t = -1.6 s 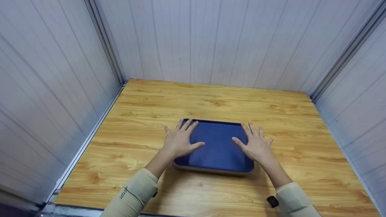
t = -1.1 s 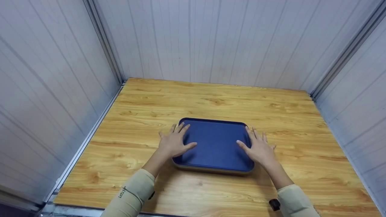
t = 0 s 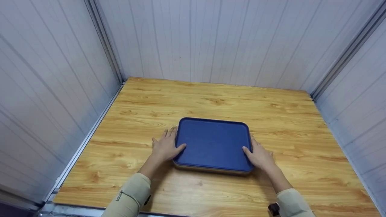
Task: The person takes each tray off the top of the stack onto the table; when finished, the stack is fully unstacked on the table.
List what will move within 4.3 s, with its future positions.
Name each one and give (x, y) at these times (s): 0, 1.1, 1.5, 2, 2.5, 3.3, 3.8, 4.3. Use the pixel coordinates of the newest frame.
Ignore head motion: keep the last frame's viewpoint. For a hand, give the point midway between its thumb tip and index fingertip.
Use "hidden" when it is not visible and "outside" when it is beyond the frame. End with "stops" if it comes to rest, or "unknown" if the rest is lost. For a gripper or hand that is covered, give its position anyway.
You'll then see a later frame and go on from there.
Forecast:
dark blue tray: (213, 144) (213, 144) (213, 144) (213, 144) (213, 143) (213, 143) (211, 143) (205, 141)
left hand: (179, 134) (176, 136) (177, 137) (177, 137) (174, 138) (174, 138) (172, 135) (166, 134)

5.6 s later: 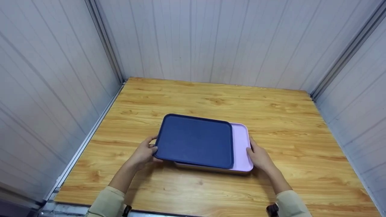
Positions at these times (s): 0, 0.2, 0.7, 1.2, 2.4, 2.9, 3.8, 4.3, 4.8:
dark blue tray: (195, 140) (193, 139) (188, 139) (188, 139) (165, 131) (162, 130) (151, 129) (146, 130) (141, 132)
left hand: (156, 140) (154, 140) (147, 139) (146, 141) (122, 137) (119, 137) (109, 140) (104, 140) (98, 141)

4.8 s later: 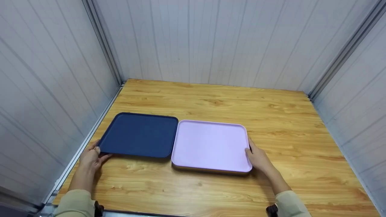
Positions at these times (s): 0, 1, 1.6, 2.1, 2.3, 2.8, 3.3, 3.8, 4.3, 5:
lilac tray: (212, 145) (212, 145) (212, 145) (212, 145) (212, 145) (212, 145) (212, 145) (212, 145) (210, 144) (204, 144)
left hand: (97, 143) (97, 142) (98, 141) (135, 134) (150, 134) (169, 138) (173, 141) (175, 143) (172, 142) (166, 140)

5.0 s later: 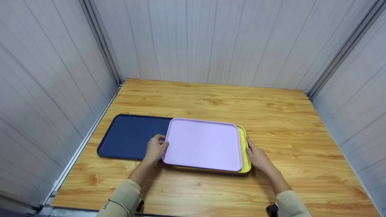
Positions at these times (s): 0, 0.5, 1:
left hand: (165, 140) (160, 143) (160, 147)

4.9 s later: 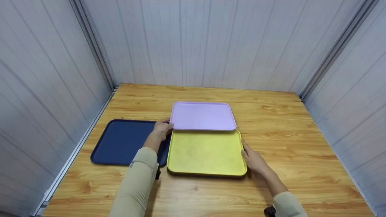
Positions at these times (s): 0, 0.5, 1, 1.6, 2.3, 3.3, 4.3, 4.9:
left hand: (171, 121) (170, 120) (173, 119) (174, 118) (172, 116) (168, 141) (169, 141) (170, 145)

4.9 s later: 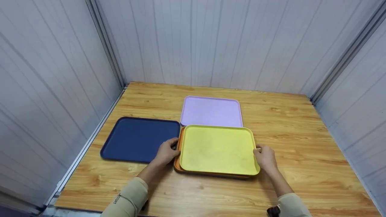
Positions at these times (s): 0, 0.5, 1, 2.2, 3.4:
yellow tray: (220, 149) (221, 149) (228, 148) (234, 145) (254, 140)
right hand: (253, 147) (255, 148) (263, 147) (269, 151) (291, 157)

